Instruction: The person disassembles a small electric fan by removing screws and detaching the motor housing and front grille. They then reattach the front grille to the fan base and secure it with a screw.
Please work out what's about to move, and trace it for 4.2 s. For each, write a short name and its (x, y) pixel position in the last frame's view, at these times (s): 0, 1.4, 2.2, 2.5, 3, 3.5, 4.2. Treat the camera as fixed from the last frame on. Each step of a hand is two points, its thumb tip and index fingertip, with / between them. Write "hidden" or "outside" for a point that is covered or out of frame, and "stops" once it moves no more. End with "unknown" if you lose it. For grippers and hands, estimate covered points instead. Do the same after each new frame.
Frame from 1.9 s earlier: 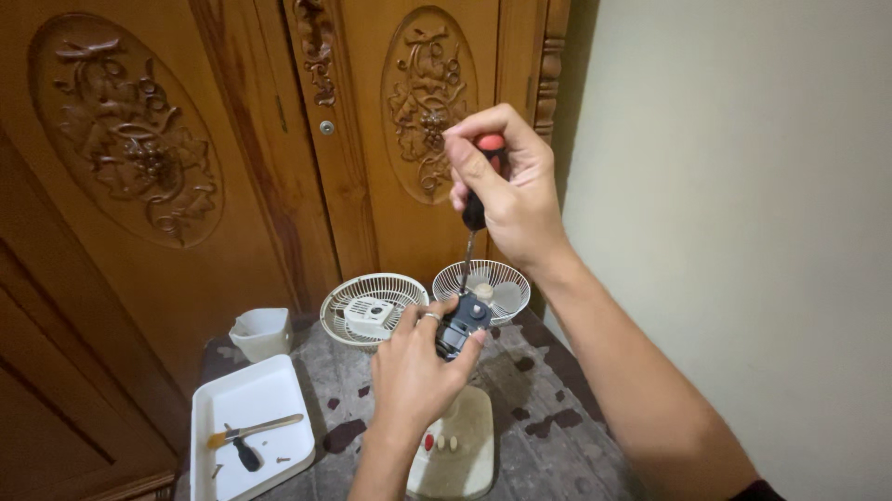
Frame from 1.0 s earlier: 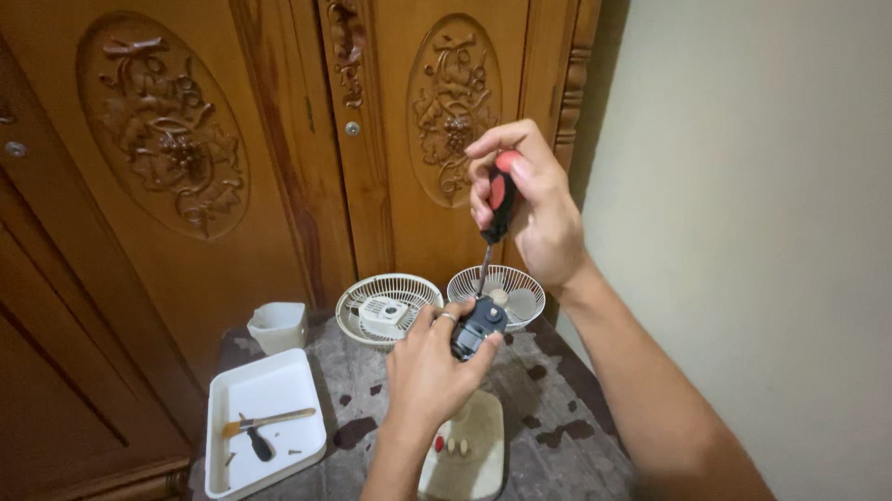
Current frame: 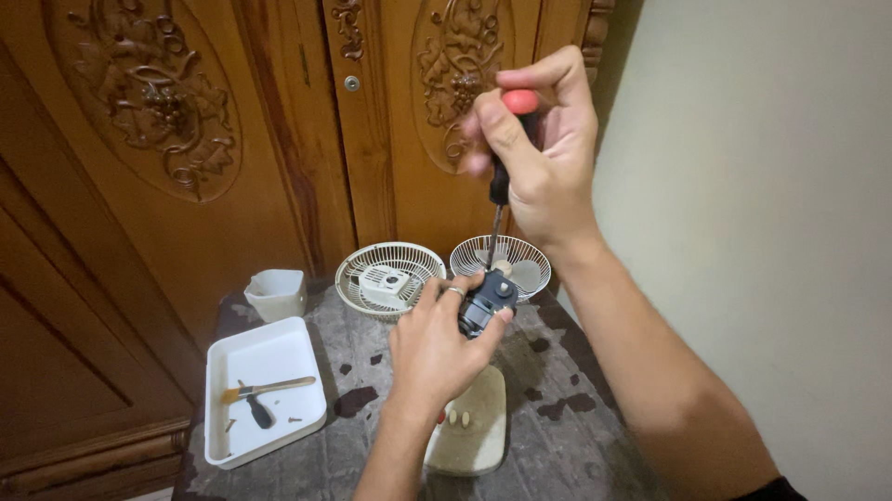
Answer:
red and black screwdriver: (500, 192) (491, 197) (505, 199) (508, 196) (521, 196) (522, 192) (620, 307)
left hand: (505, 315)/(475, 277) (510, 314)/(479, 275) (509, 313)/(479, 277) (509, 312)/(480, 277) (507, 313)/(477, 276) (512, 316)/(480, 279) (513, 300)/(499, 277)
right hand: (492, 96)/(509, 84) (477, 120)/(493, 101) (538, 123)/(502, 102) (505, 125)/(535, 104) (518, 116)/(557, 107) (523, 120)/(556, 110) (621, 224)/(617, 222)

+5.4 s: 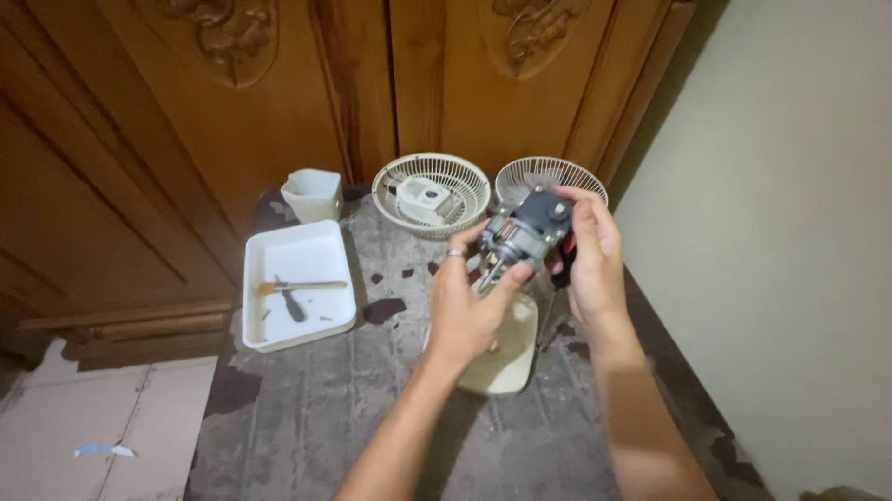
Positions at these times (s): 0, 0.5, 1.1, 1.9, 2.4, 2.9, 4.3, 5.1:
red and black screwdriver: (562, 273) (514, 286) (537, 268) (526, 239) (514, 211) (501, 180) (596, 421) (588, 429)
fan base with motor: (496, 299) (477, 275) (456, 274) (451, 281) stops
cream plastic fan grille with motor mount: (431, 195) (431, 195) (431, 195) (431, 195) (431, 180) (444, 87) (542, 303) (542, 303)
left hand: (528, 267)/(490, 222) (510, 250)/(446, 230) (488, 288)/(427, 224) (399, 259)/(392, 240) (416, 222)/(407, 207) (411, 174)/(405, 146) (426, 349)/(403, 290) unknown
right hand: (586, 197)/(554, 194) (541, 211)/(498, 209) (555, 190)/(529, 178) (514, 245)/(505, 227) (461, 231)/(456, 217) (465, 182)/(471, 167) (524, 384)/(548, 320) unknown

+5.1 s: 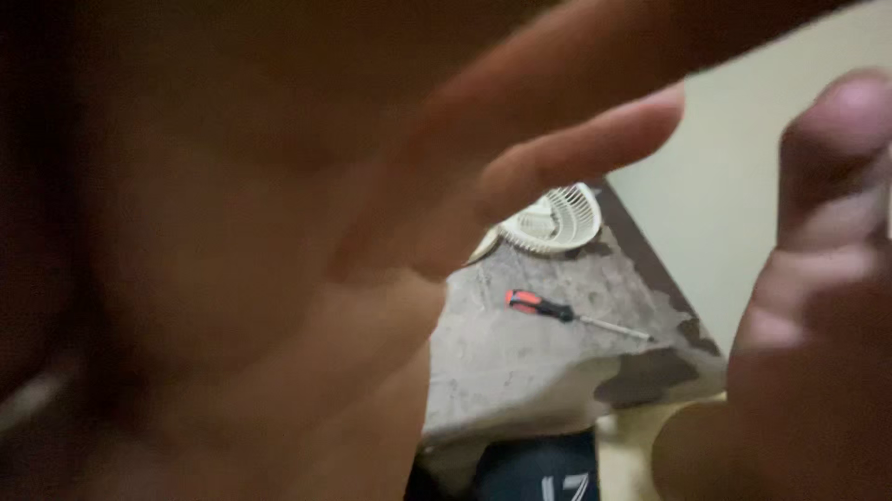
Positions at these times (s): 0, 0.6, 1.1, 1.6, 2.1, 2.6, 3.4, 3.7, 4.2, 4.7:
cream plastic fan grille with motor mount: (546, 216) (546, 216) (546, 216) (546, 216) (546, 216) (546, 216) (565, 159) (583, 157) (560, 154) (507, 59)
left hand: outside/(606, 129) (505, 240)/(464, 71) (478, 108)/outside outside outside (454, 98)/(426, 36) (479, 139)/(446, 80) (490, 136)/(471, 89) (556, 181)/(568, 142) (426, 37)/(434, 32)

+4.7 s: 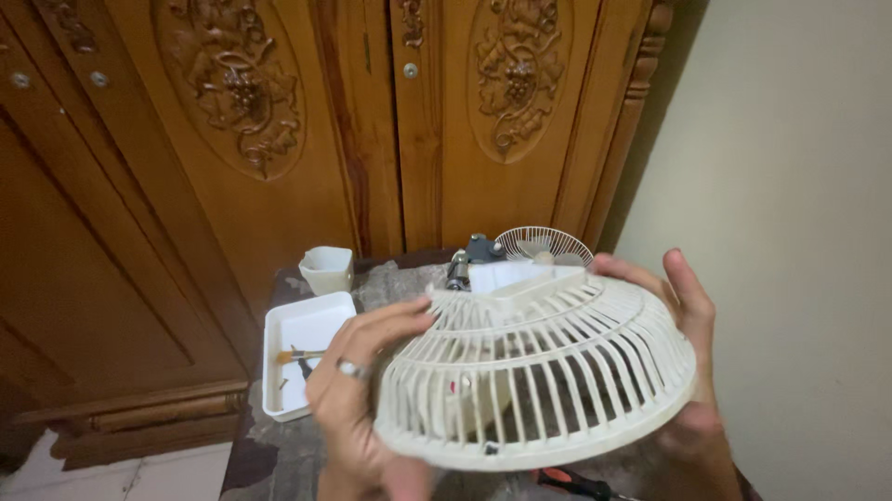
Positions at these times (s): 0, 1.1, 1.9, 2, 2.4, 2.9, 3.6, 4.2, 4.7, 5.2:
cream plastic fan grille with motor mount: (535, 365) (482, 306) (480, 293) (472, 293) (470, 306) (463, 308) (479, 285) (484, 284) (484, 268) (443, 242)
left hand: (436, 422)/(430, 318) (381, 288)/(398, 276) (381, 259)/(396, 247) (382, 269)/(399, 250) (387, 321)/(415, 278) (385, 303)/(400, 273) (402, 302)/(429, 257) (399, 269)/(431, 252) (418, 278)/(431, 250) (363, 254)/(396, 239)
right hand: (710, 392)/(672, 253) (582, 267)/(557, 253) (593, 291)/(526, 258) (585, 300)/(526, 259) (574, 321)/(525, 260) (538, 348)/(525, 271) (592, 286)/(532, 244) (596, 253)/(531, 237) (585, 212)/(522, 211) (506, 156)/(466, 190)

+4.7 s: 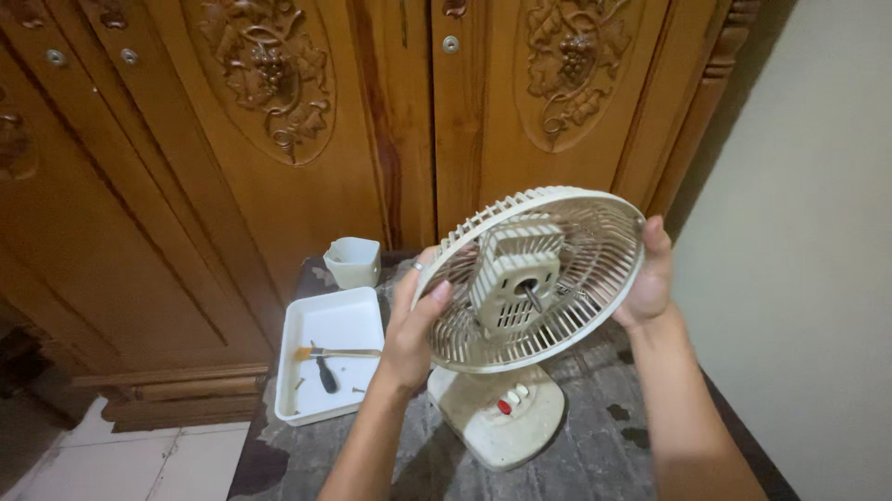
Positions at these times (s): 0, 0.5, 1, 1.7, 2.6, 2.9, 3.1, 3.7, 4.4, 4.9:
cream plastic fan grille with motor mount: (527, 280) (475, 249) (489, 259) (480, 257) (487, 259) (486, 256) (483, 259) (490, 262) (496, 265) (499, 262)
left hand: (445, 289)/(462, 253) (383, 254)/(422, 236) (389, 252)/(434, 240) (479, 286)/(480, 264) (491, 286)/(482, 260) (489, 284)/(480, 258) (490, 285)/(481, 260) (496, 288)/(483, 260) (503, 302)/(495, 270) (497, 306)/(496, 274)
right hand: (661, 216)/(575, 209) (561, 140)/(509, 181) (620, 240)/(551, 226) (598, 252)/(545, 232) (614, 249)/(543, 236) (614, 249)/(541, 236) (613, 251)/(543, 238) (615, 247)/(572, 226) (532, 298)/(533, 267) (516, 311)/(517, 283)

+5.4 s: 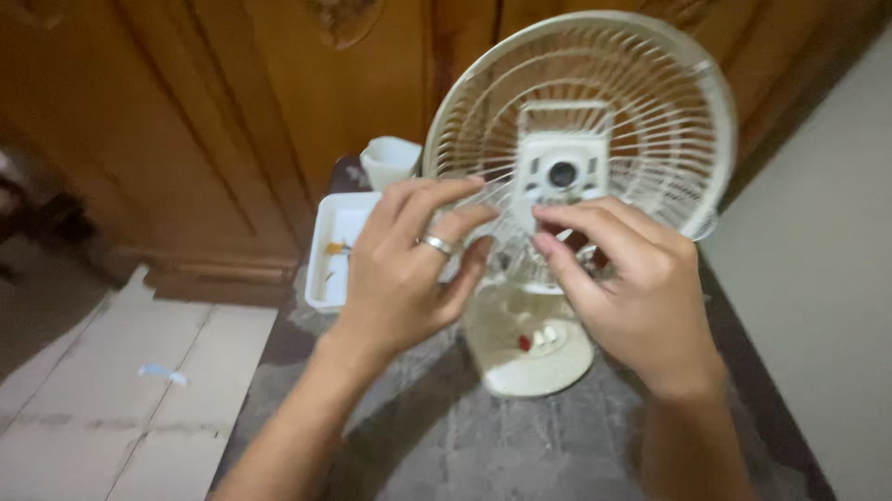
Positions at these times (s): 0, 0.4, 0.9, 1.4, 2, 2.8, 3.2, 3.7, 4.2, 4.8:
small metal screw: (378, 297) (378, 297) (378, 297) (357, 291) (329, 313) (619, 214) (602, 207) (583, 200) (589, 195) (587, 195)
left hand: (479, 242)/(482, 211) (336, 292)/(336, 274) (310, 312)/(282, 274) (308, 312)/(283, 272) (318, 296)/(309, 260) (561, 221)/(583, 149) (558, 224)/(578, 152) (563, 225)/(573, 172) (568, 222)/(578, 175) (574, 219)/(578, 176)
right hand: (538, 244)/(541, 213) (383, 322)/(379, 307) (369, 297)/(374, 293) (350, 291)/(355, 284) (329, 316)/(332, 300) (624, 226)/(636, 206) (619, 212)/(612, 193) (598, 211)/(594, 194) (600, 197)/(611, 184) (597, 199)/(609, 194)

